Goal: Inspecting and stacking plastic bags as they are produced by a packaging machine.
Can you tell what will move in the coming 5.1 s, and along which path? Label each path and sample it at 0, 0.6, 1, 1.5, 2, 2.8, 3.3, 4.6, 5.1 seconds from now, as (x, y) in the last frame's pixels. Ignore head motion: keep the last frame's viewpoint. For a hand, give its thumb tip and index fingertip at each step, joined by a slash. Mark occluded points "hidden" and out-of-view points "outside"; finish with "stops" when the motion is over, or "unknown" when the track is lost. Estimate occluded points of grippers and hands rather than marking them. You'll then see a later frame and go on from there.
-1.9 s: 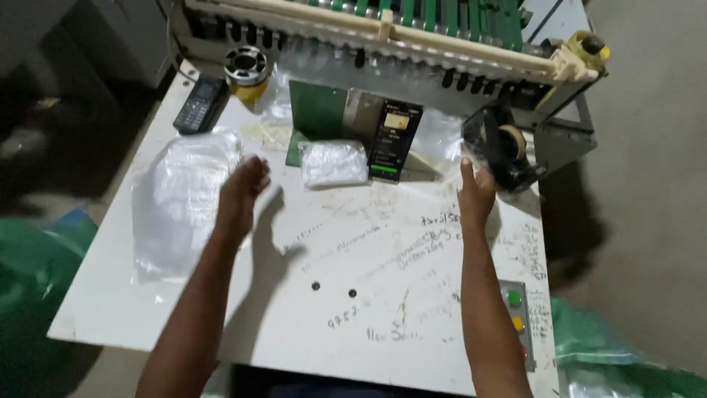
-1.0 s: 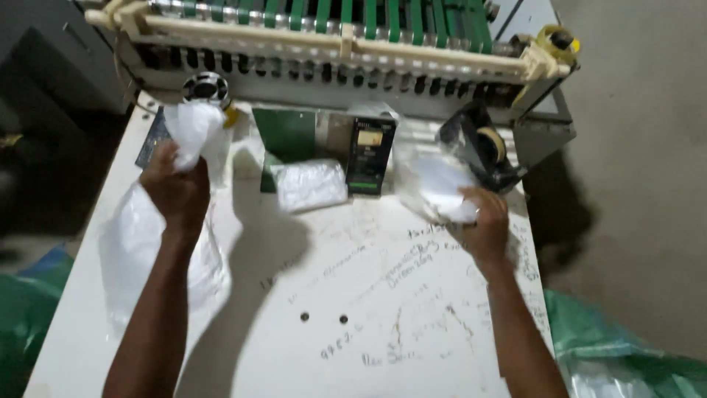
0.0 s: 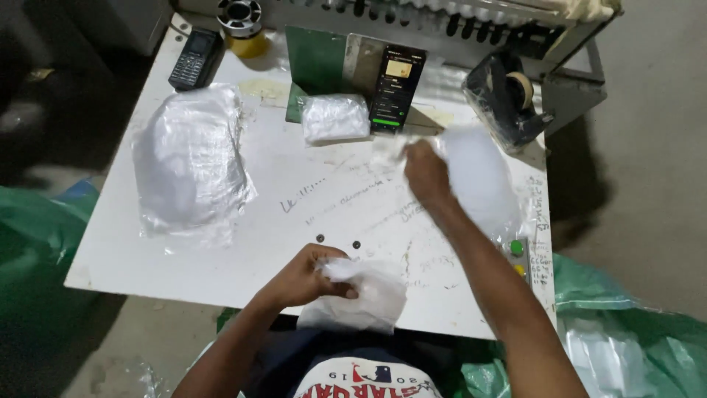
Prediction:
bundle of clear plastic bags: (359, 293) (375, 274) (372, 226) (349, 229) (355, 240) (391, 279) (460, 269) (396, 247) (398, 223)
single clear plastic bag: hidden hidden hidden hidden hidden (181, 190) (391, 253) (390, 252) (400, 214)
left hand: (355, 297)/(355, 284) (386, 265)/(363, 256) (358, 239)/(365, 237) (347, 211)/(329, 194) (367, 245)/(359, 235) (175, 200)/(171, 201) (365, 233)/(372, 233) (366, 246)/(375, 232) (400, 257)/(403, 257)
right hand: (410, 154)/(408, 156) (377, 266)/(382, 257) (410, 257)/(388, 216) (354, 257)/(352, 224) (360, 254)/(361, 242) (399, 280)/(392, 263) (489, 298)/(487, 291) (406, 245)/(404, 238) (416, 236)/(404, 245)

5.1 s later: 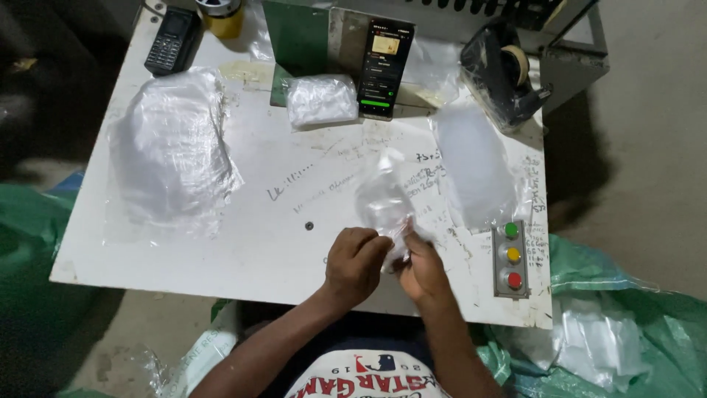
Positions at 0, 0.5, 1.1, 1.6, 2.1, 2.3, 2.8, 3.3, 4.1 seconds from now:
bundle of clear plastic bags: (387, 208) (382, 208) (335, 224) (336, 214) (315, 217) (304, 215) (294, 213) stops
bundle of clear plastic bags: (475, 166) (475, 166) (475, 166) (475, 166) (475, 166) (475, 166) (466, 163) (424, 172) (423, 183)
single clear plastic bag: (387, 199) (382, 208) (343, 225) (347, 216) (315, 217) (304, 215) hidden hidden hidden
left hand: (385, 243)/(389, 243) (406, 263)/(408, 259) (353, 230)/(349, 198) (329, 228)/(325, 193) (311, 221)/(293, 196) (297, 222)/(276, 198) (404, 189)/(403, 170) (426, 190)/(411, 157) (418, 179)/(381, 163)
right hand: (406, 221)/(393, 230) (413, 213)/(410, 236) (375, 219)/(371, 210) (287, 232)/(291, 187) (378, 111)/(414, 96) (371, 113)/(414, 98) (487, 137)/(481, 123) (424, 173)/(457, 151) (401, 170)/(434, 160)

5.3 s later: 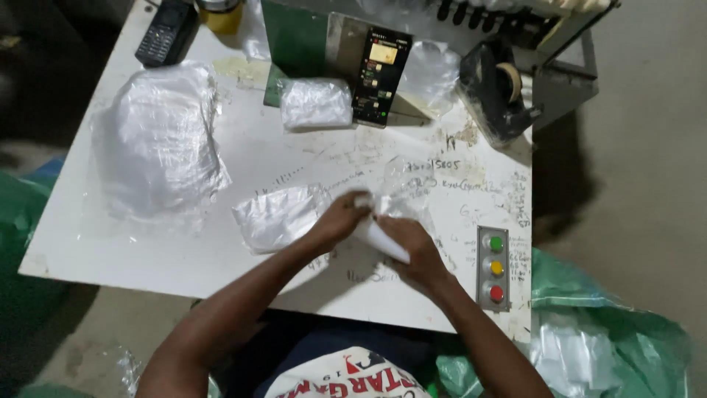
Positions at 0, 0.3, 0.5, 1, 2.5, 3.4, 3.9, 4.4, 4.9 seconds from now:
bundle of clear plastic bags: (383, 230) (380, 230) (384, 249) (402, 254) (446, 285) (391, 220) (363, 240) (372, 241) (373, 277)
single clear plastic bag: hidden hidden hidden (138, 192) (397, 250) (386, 215) (363, 240) (372, 242) (373, 276)
left hand: (374, 209)/(369, 193) (380, 225)/(373, 218) (378, 244)/(378, 243) (140, 217)/(110, 212) (389, 254)/(380, 248) (425, 245)/(422, 241) (392, 271)/(404, 243) (399, 272)/(397, 272) (356, 250)/(356, 238)
right hand: (377, 261)/(380, 222) (373, 241)/(380, 224) (387, 256)/(389, 240) (400, 257)/(410, 235) (447, 285)/(454, 271) (413, 249)/(424, 236) (409, 260)/(406, 255) (459, 257)/(446, 217) (410, 267)/(409, 252)

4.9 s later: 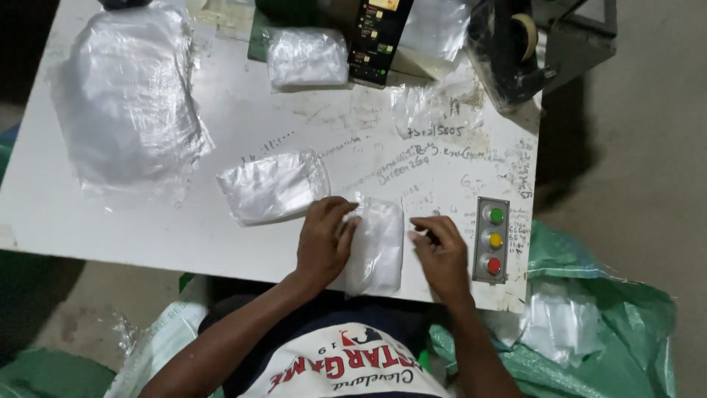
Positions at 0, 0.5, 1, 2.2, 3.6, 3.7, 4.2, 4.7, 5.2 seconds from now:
bundle of clear plastic bags: (372, 245) (379, 285) (304, 152) (303, 147) (293, 113) stops
bundle of clear plastic bags: hidden outside outside (165, 72) (348, 206) (342, 212) (335, 223) (358, 230) (376, 251)
single clear plastic bag: (372, 245) (379, 285) hidden hidden hidden hidden hidden hidden hidden
single clear plastic bag: hidden hidden hidden hidden hidden hidden hidden (116, 121) (188, 137)
left hand: (355, 218)/(355, 205) (366, 249)/(356, 254) outside (180, 105)/(153, 94) (322, 222)/(322, 224) (332, 204)/(318, 189) (321, 216)/(321, 197) (161, 151)/(151, 145) (203, 175)/(203, 177)
right hand: (411, 236)/(410, 221) (380, 254)/(382, 255) (447, 50)/(470, 59) (283, 212)/(294, 148) (361, 233)/(365, 219) (345, 261)/(384, 190) (333, 234)/(333, 226) (353, 228)/(360, 208) (382, 248)/(382, 225)

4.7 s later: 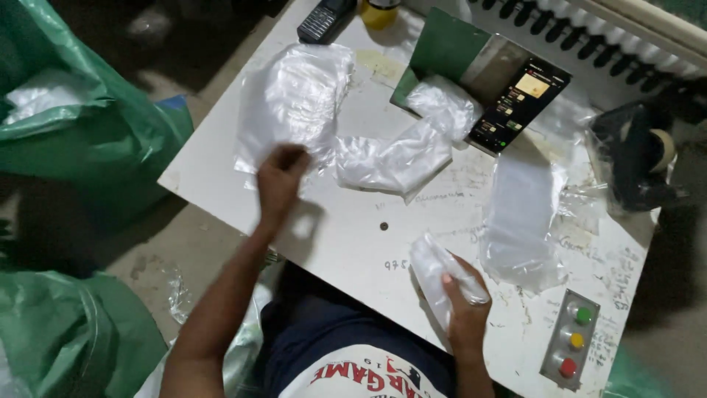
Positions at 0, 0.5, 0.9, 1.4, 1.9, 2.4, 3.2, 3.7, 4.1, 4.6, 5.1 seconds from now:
bundle of clear plastic bags: (445, 279) (451, 305) (501, 305) (480, 307) (490, 297) (471, 305) (452, 279) (472, 266) (484, 232) (406, 243) (390, 236)
single clear plastic bag: (289, 127) (341, 155) (446, 270) (442, 250) (470, 261) (454, 255) (448, 253) (473, 253) (491, 230) (411, 243) (397, 236)
left hand: (309, 158)/(305, 151) (340, 187)/(338, 189) (426, 245)/(436, 252) (437, 267)/(420, 262) (446, 245)/(443, 234) (434, 240)/(430, 244) (422, 246)/(411, 253) (443, 247)/(444, 246) (484, 278)/(488, 277) (430, 279)/(443, 254) (388, 239)/(387, 205)
right hand: (443, 276)/(452, 260) (460, 304)/(465, 283) (501, 315)/(517, 295) (488, 295)/(488, 259) (498, 311)/(504, 296) (461, 330)/(493, 299) (448, 296)/(467, 272) (492, 270)/(501, 256) (489, 263)/(477, 255) (422, 244)/(414, 239) (522, 208)/(592, 201)

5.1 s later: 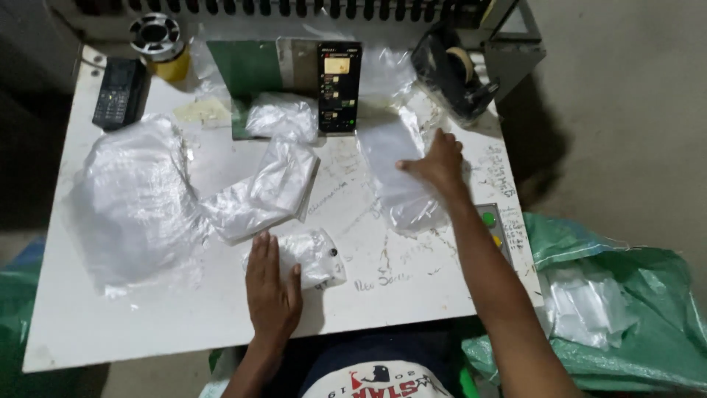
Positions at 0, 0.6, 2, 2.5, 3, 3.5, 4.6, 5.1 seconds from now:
bundle of clear plastic bags: (300, 260) (288, 266) stops
bundle of clear plastic bags: (400, 175) (387, 222) (390, 225) (389, 246) (394, 250) (394, 257) (461, 234) (433, 233)
single clear plastic bag: hidden hidden hidden hidden (141, 211) (126, 231) (405, 220) (419, 226)
left hand: (295, 267)/(274, 239) (388, 252)/(335, 215) (380, 226)/(364, 217) (331, 247)/(323, 229) (109, 245)/(111, 244) (94, 257)/(92, 258) (382, 214)/(379, 212) (396, 224)/(404, 218)
right hand: (396, 164)/(443, 127) (372, 231)/(387, 224) (384, 240)/(384, 226) (394, 249)/(392, 242) (398, 253)/(402, 230) (398, 257)/(400, 240) (463, 241)/(473, 223) (436, 244)/(430, 238)

